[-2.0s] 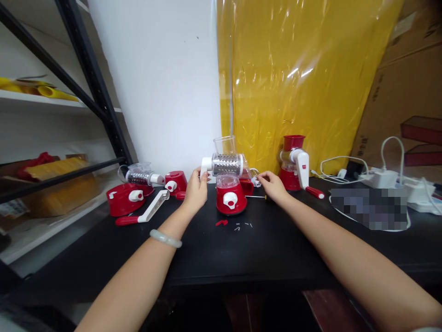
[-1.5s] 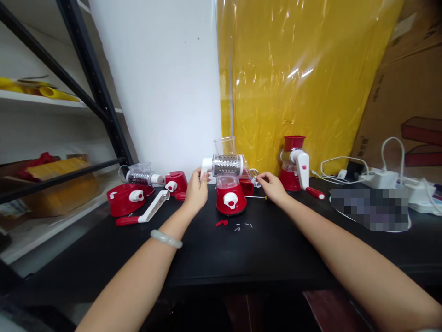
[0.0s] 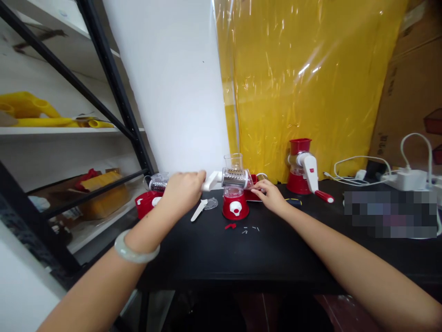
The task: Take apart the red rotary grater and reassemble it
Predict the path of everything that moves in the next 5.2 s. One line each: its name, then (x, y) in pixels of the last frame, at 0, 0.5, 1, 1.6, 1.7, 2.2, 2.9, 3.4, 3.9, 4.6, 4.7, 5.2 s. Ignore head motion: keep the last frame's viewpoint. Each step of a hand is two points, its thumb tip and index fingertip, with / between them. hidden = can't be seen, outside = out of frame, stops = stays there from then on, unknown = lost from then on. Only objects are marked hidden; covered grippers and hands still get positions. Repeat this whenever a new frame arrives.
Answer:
left hand: (198, 187)/(202, 184) (203, 150)/(207, 147) (198, 209)/(197, 209) (200, 146)/(201, 144) (198, 147)/(201, 143) (199, 208)/(198, 206) (199, 146)/(201, 142) (198, 195)/(199, 193) (196, 172)/(194, 170) (210, 189)/(210, 184) (208, 199)/(208, 193) (214, 201)/(207, 201)

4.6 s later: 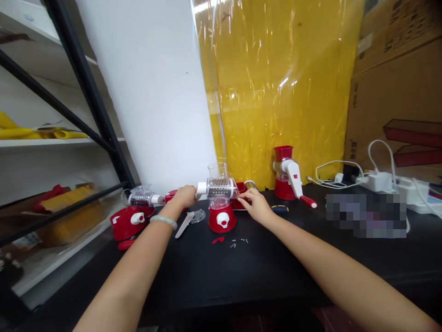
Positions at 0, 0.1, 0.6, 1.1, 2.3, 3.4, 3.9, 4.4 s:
red food pusher: (240, 195) (240, 195) (239, 197) (246, 188) (216, 156) (218, 179) (217, 173) (222, 166)
left hand: (197, 200)/(197, 195) (195, 211)/(195, 205) (201, 214)/(194, 214) (199, 211)/(195, 212) (199, 212)/(193, 215) (200, 212)/(195, 214) (204, 197)/(199, 176) (217, 188)/(213, 175)
right hand: (239, 199)/(237, 199) (240, 200)/(237, 199) (244, 199)/(244, 197) (251, 179)/(252, 181) (221, 152)/(221, 154) (196, 172)/(207, 167) (247, 163)/(246, 165) (254, 183)/(249, 177)

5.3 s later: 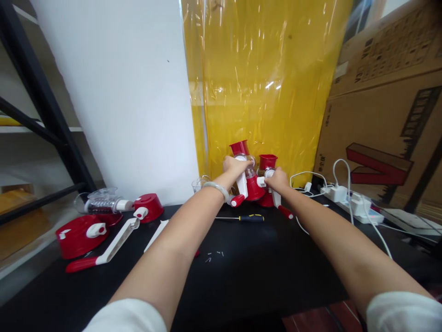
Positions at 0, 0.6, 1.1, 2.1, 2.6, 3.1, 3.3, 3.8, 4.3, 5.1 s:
red rotary grater: (249, 176) (262, 179) (263, 180) (266, 182) stops
red rotary grater: (269, 180) (284, 178) (285, 179) (288, 178) (287, 178) (289, 182) stops
red food pusher: (240, 149) (260, 158) (261, 161) (264, 162) stops
left hand: (254, 162)/(234, 159) (271, 174)/(254, 168) (272, 171)/(258, 172) unknown
right hand: (263, 179)/(274, 172) (280, 176)/(291, 169) (281, 176)/(292, 168) (284, 175)/(294, 167) (283, 175)/(294, 168) (289, 169)/(300, 162) (281, 170)/(286, 160) (223, 208)/(221, 204) (227, 210)/(226, 210) (229, 210)/(227, 211)

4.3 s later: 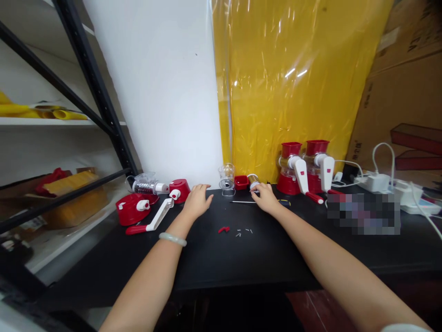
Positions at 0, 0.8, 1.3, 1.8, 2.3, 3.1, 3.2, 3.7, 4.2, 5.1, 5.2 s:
clear plastic grater housing: (227, 179) (229, 176) (220, 178) (233, 197) (235, 199) (235, 199) (235, 199) (235, 198) (235, 203) stops
clear round plastic cover: (202, 204) (202, 204) (202, 204) (203, 205) (203, 206) (208, 204) (207, 203) (199, 183) (211, 180) (224, 189) (224, 189)
white plastic handle cover strip: (193, 208) (193, 208) (193, 208) (193, 208) (195, 210) (200, 213) (201, 213) (188, 217) stops
left hand: (212, 194)/(211, 187) (238, 177)/(212, 167) (224, 179)/(208, 167) (232, 203)/(223, 182) (212, 197)/(209, 196) (216, 200)/(214, 200) (217, 198)/(214, 199) (198, 175)/(201, 179) (204, 175)/(206, 178) (216, 185)/(225, 185) (217, 185)/(225, 185)
right hand: (252, 193)/(251, 193) (253, 193)/(251, 194) (251, 192)/(251, 185) (243, 195)/(243, 180) (244, 193)/(245, 180) (244, 193)/(246, 182) (244, 193)/(246, 182) (244, 192)/(248, 177) (210, 195)/(202, 173) (234, 192)/(225, 180) (233, 193)/(225, 182)

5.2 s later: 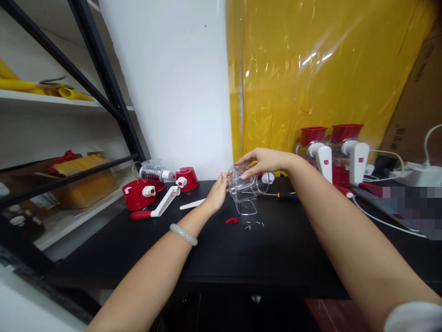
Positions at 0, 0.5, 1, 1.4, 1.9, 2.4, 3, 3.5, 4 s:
black and yellow screwdriver: (280, 196) (280, 196) (280, 196) (280, 196) (280, 196) (280, 196) (280, 196) (280, 196) (289, 194)
left hand: (225, 171)/(234, 172) (228, 173)/(237, 172) (229, 173)/(238, 172) (230, 173)/(238, 173) (230, 174)/(239, 177) (231, 177)/(233, 171) (232, 176)/(234, 177) (247, 191)/(245, 182) (262, 222)/(266, 221)
right hand: (243, 179)/(234, 167) (241, 181)/(231, 168) (242, 181)/(231, 171) (241, 174)/(229, 164) (237, 176)/(228, 164) (237, 175)/(231, 173) (235, 175)/(230, 173) (284, 172)/(278, 170) (290, 191)/(287, 187)

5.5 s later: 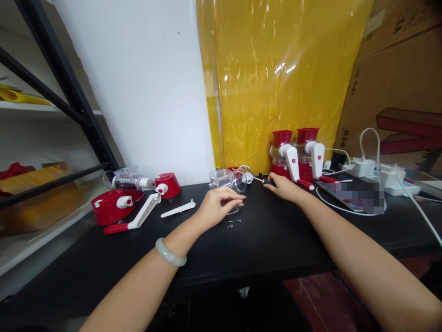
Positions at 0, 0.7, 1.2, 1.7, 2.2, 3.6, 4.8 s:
clear plastic grater housing: (227, 180) (227, 180) (227, 180) (227, 180) (227, 180) (222, 185) (217, 178)
black and yellow screwdriver: (265, 182) (258, 172) (258, 173) (257, 173) (258, 173) (267, 156) (214, 109)
small silver screw: (244, 200) (207, 172) (206, 173) (207, 174) (208, 175) hidden hidden
left hand: (238, 197)/(242, 195) (206, 171)/(208, 175) (208, 172)/(208, 177) (207, 174)/(207, 178) (207, 175)/(208, 179) (225, 201)/(216, 186) (224, 197)/(215, 182)
right hand: (265, 185)/(268, 184) (264, 176)/(262, 169) (263, 176)/(262, 169) (264, 176)/(262, 169) (266, 176)/(261, 169) (280, 161)/(282, 158) (218, 92)/(223, 84)

